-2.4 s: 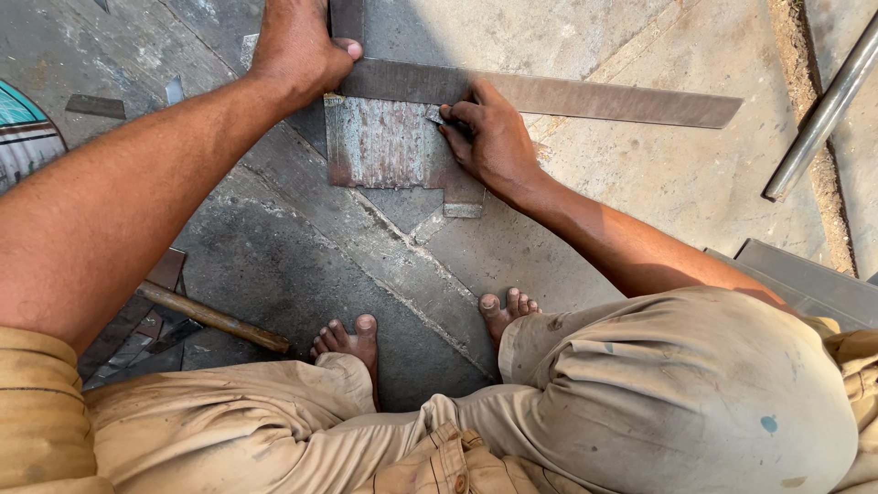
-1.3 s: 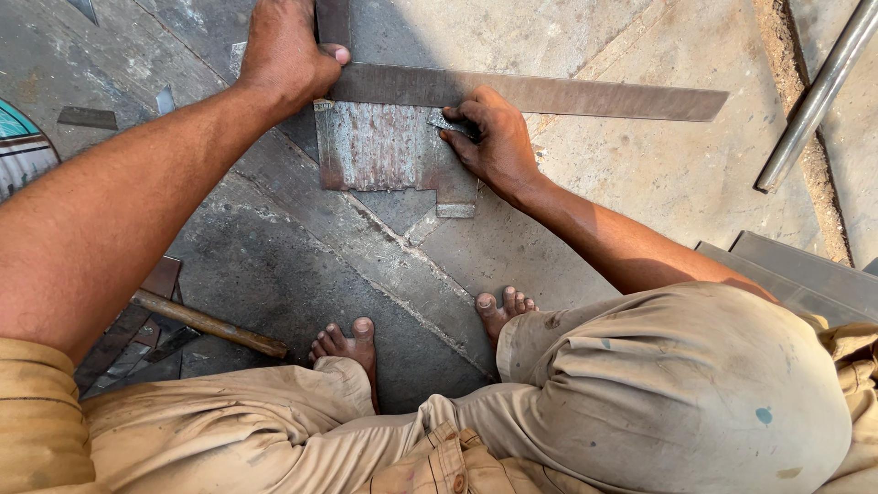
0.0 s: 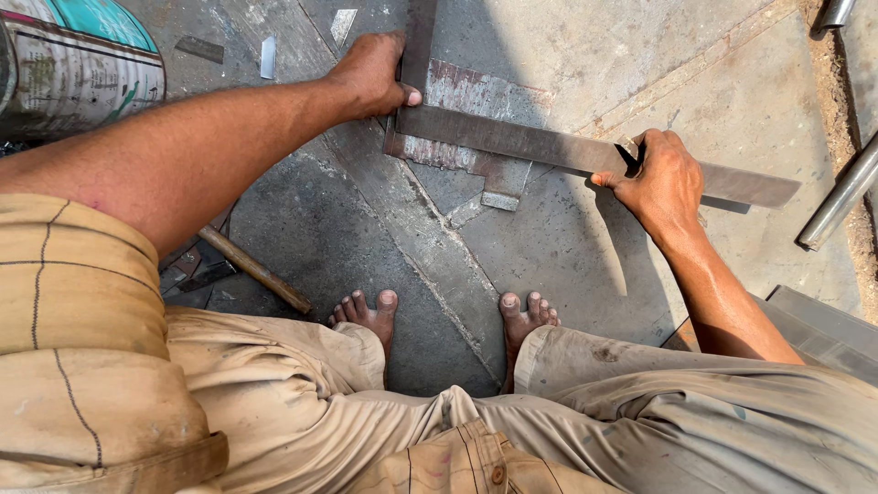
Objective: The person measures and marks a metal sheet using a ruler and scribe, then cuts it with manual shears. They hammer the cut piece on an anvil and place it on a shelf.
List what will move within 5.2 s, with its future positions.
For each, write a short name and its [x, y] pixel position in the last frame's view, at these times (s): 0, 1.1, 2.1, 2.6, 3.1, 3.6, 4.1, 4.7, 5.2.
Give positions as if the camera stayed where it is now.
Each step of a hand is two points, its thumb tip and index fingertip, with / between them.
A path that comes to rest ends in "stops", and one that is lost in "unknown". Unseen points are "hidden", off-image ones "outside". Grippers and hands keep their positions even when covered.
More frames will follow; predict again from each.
L-shaped steel square ruler: [528, 143] [520, 141] [502, 139] [505, 136] [505, 134] [506, 135] [581, 84] [652, 99] [478, 140]
small flat metal scribe: [628, 151] [592, 150] [480, 162] [470, 190] [493, 161] [491, 193] [695, 138] [606, 158] [545, 171]
left hand: [416, 101]/[402, 64] [428, 99]/[415, 67] [414, 95]/[400, 70] [421, 91]/[410, 58] [419, 90]/[410, 61] [422, 91]/[416, 48] [455, 91]/[439, 24] [460, 174]/[408, 122] [434, 130]/[446, 86]
right hand: [589, 183]/[637, 158] [580, 160]/[596, 134] [474, 171]/[484, 160] [471, 204]/[480, 187] [489, 170]/[500, 158] [495, 216]/[496, 204] [667, 161]/[692, 157] [649, 169]/[650, 175] [528, 205]/[546, 176]

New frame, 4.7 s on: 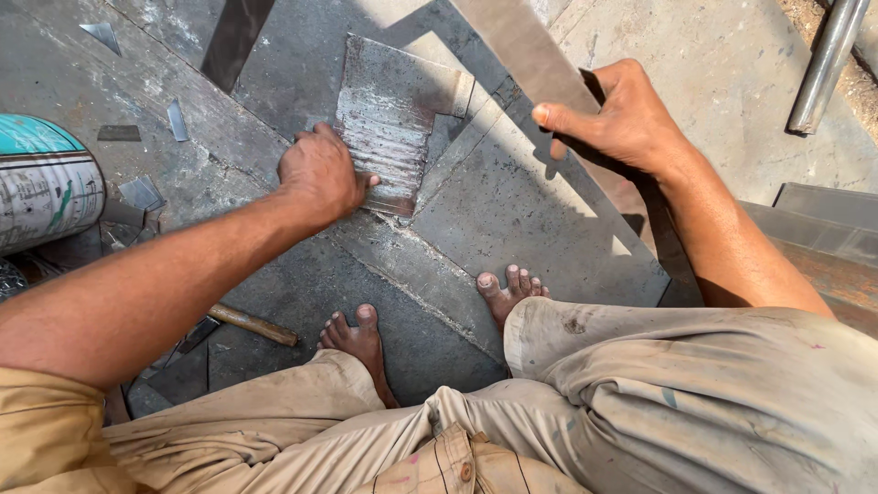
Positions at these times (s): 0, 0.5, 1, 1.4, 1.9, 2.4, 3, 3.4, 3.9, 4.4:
L-shaped steel square ruler: [514, 41] [385, 143] [378, 129] [377, 121] [376, 120] [376, 120] [379, 119] [363, 117] [371, 119] [383, 120]
small flat metal scribe: [518, 118] [468, 152] [463, 150] [459, 144] [457, 144] [457, 144] [420, 89] hidden hidden hidden
rusty notched metal sheet: [394, 123] [383, 106] stops
left hand: [379, 182]/[311, 147] [336, 147]/[335, 100] [331, 135]/[328, 95] [329, 126]/[327, 91] [331, 127]/[326, 91] [329, 130]/[325, 90] [332, 128]/[323, 81] [335, 128]/[310, 72] [327, 117]/[313, 64] [332, 130]/[325, 84]
right hand: [538, 117]/[550, 122] [459, 191]/[471, 156] [453, 168]/[463, 136] [454, 161]/[459, 122] [454, 161]/[458, 120] [454, 158]/[457, 119] [436, 112]/[424, 92] [372, 104]/[355, 87] [437, 122]/[421, 101] [483, 166]/[489, 125]

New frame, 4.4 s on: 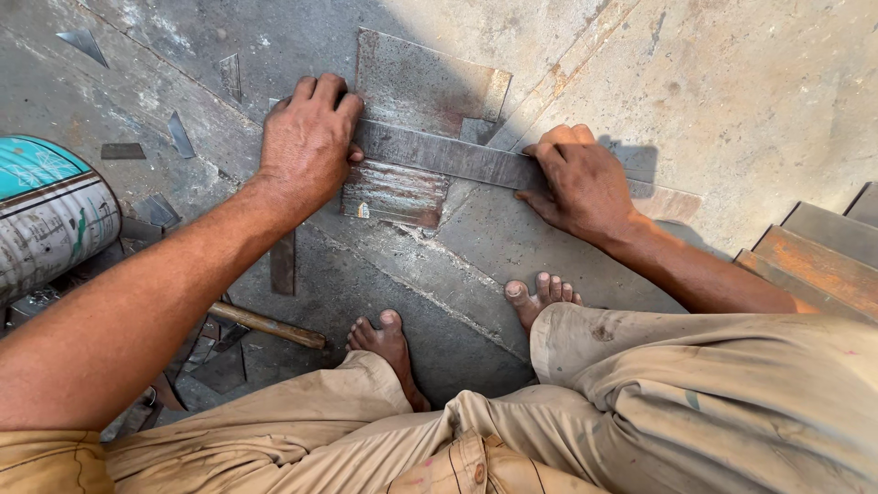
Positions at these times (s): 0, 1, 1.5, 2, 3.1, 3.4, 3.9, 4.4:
L-shaped steel square ruler: [414, 148] [410, 137] [413, 135] [395, 131] [452, 37] outside outside [497, 92]
small flat metal scribe: hidden hidden [481, 114] hidden hidden hidden [650, 164] [630, 210]
rusty notched metal sheet: [416, 125] [416, 125] [416, 125] [416, 125] [413, 139] [405, 118] [387, 127] [371, 121]
left hand: [358, 157]/[348, 107] [355, 147]/[346, 107] [358, 144]/[338, 89] [358, 138]/[332, 61] [398, 207]/[326, 169] [382, 176]/[367, 168] [284, 70]/[263, 66] outside
right hand: [526, 198]/[535, 155] [524, 187]/[535, 143] [502, 134]/[489, 115] [414, 120]/[400, 108] [557, 219]/[589, 204] [665, 178]/[717, 137] [588, 175]/[640, 147] [580, 213]/[619, 186]

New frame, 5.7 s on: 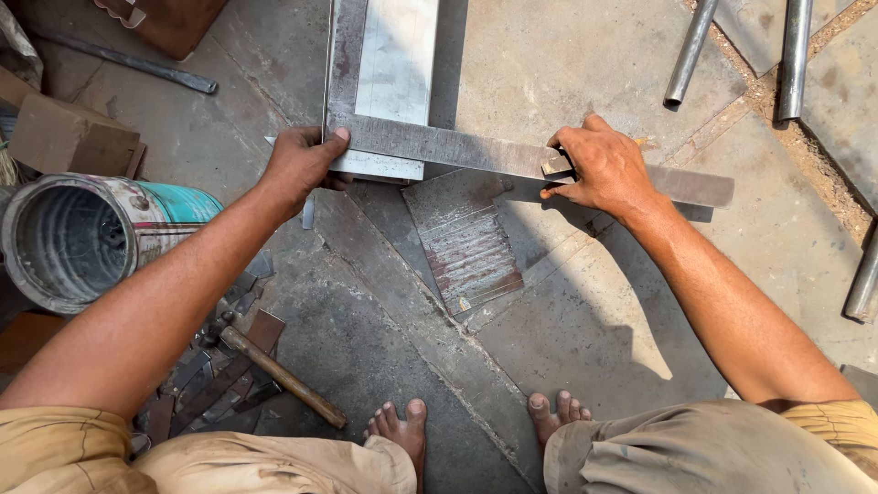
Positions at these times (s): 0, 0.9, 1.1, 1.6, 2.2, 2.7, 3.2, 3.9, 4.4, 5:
L-shaped steel square ruler: [464, 150] [458, 149] [462, 145] [458, 140] [458, 142] [459, 141] [460, 140] [486, 136] [550, 207] [543, 193]
small flat metal scribe: [556, 165] [553, 154] [553, 153] [561, 151] [561, 153] [562, 152] [563, 152] [587, 142] [644, 210] [610, 174]
shiny folded metal channel: [387, 62] [390, 88] [388, 85] [387, 88] [388, 92] [390, 104] [390, 97] [389, 92] hidden hidden
left hand: [347, 129]/[351, 144] [328, 117]/[354, 148] [309, 103]/[355, 137] [309, 93]/[357, 130] [316, 100]/[357, 130] [318, 102]/[360, 129] [318, 105]/[355, 130] [325, 82]/[344, 99] [415, 171]/[402, 147] [429, 191]/[409, 159]
right hand: [544, 199]/[557, 151] [532, 187]/[550, 145] [534, 184]/[548, 142] [540, 181]/[554, 135] [540, 181]/[554, 136] [542, 181]/[558, 140] [542, 181]/[557, 136] [565, 173]/[586, 131] [615, 233]/[636, 197] [596, 197]/[603, 164]

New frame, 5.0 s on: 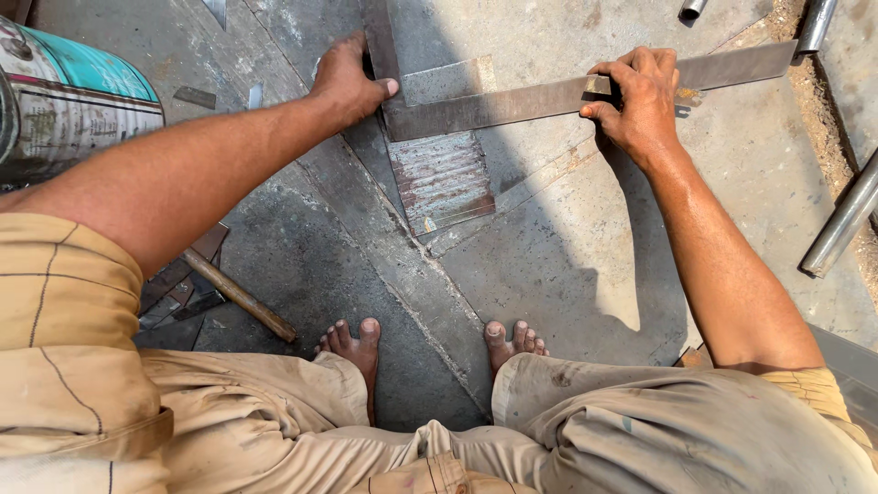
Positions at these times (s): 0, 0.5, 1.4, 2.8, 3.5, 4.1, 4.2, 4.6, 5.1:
L-shaped steel square ruler: [521, 103] [530, 129] [521, 133] stops
small flat metal scribe: [597, 86] [608, 117] [602, 121] [591, 132] stops
rusty notched metal sheet: [436, 148] [442, 162] [442, 170] stops
left hand: [394, 86]/[374, 45] [413, 114]/[390, 69] [408, 119]/[388, 76] [405, 119]/[388, 84] stops
right hand: [577, 113]/[591, 74] [586, 142]/[603, 108] [582, 145]/[596, 107] [571, 153]/[592, 118] stops

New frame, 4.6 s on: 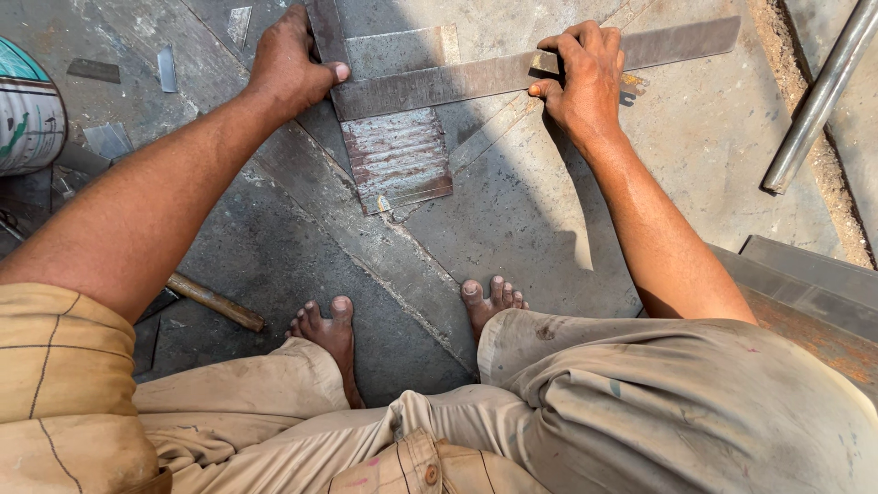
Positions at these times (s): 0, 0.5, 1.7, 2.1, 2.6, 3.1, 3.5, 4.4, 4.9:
L-shaped steel square ruler: [469, 81] [471, 76] [463, 66] [465, 67] [485, 0] outside outside [407, 102] [406, 104]
small flat metal scribe: [545, 63] [544, 61] [540, 48] [541, 51] [596, 23] [664, 117] [605, 124] [513, 136] [514, 153]
left hand: [344, 71]/[320, 27] [345, 70]/[315, 26] [342, 55]/[311, 13] [341, 56]/[314, 15] outside [366, 123]/[338, 48] [360, 159]/[298, 125] [337, 105]/[328, 62] [335, 103]/[319, 60]
right hand: [527, 88]/[543, 46] [525, 86]/[540, 45] [523, 76]/[536, 33] [524, 76]/[537, 32] [551, 57]/outside [624, 87]/[637, 84] [577, 114]/[576, 131] [498, 153]/[509, 109] [507, 159]/[511, 120]

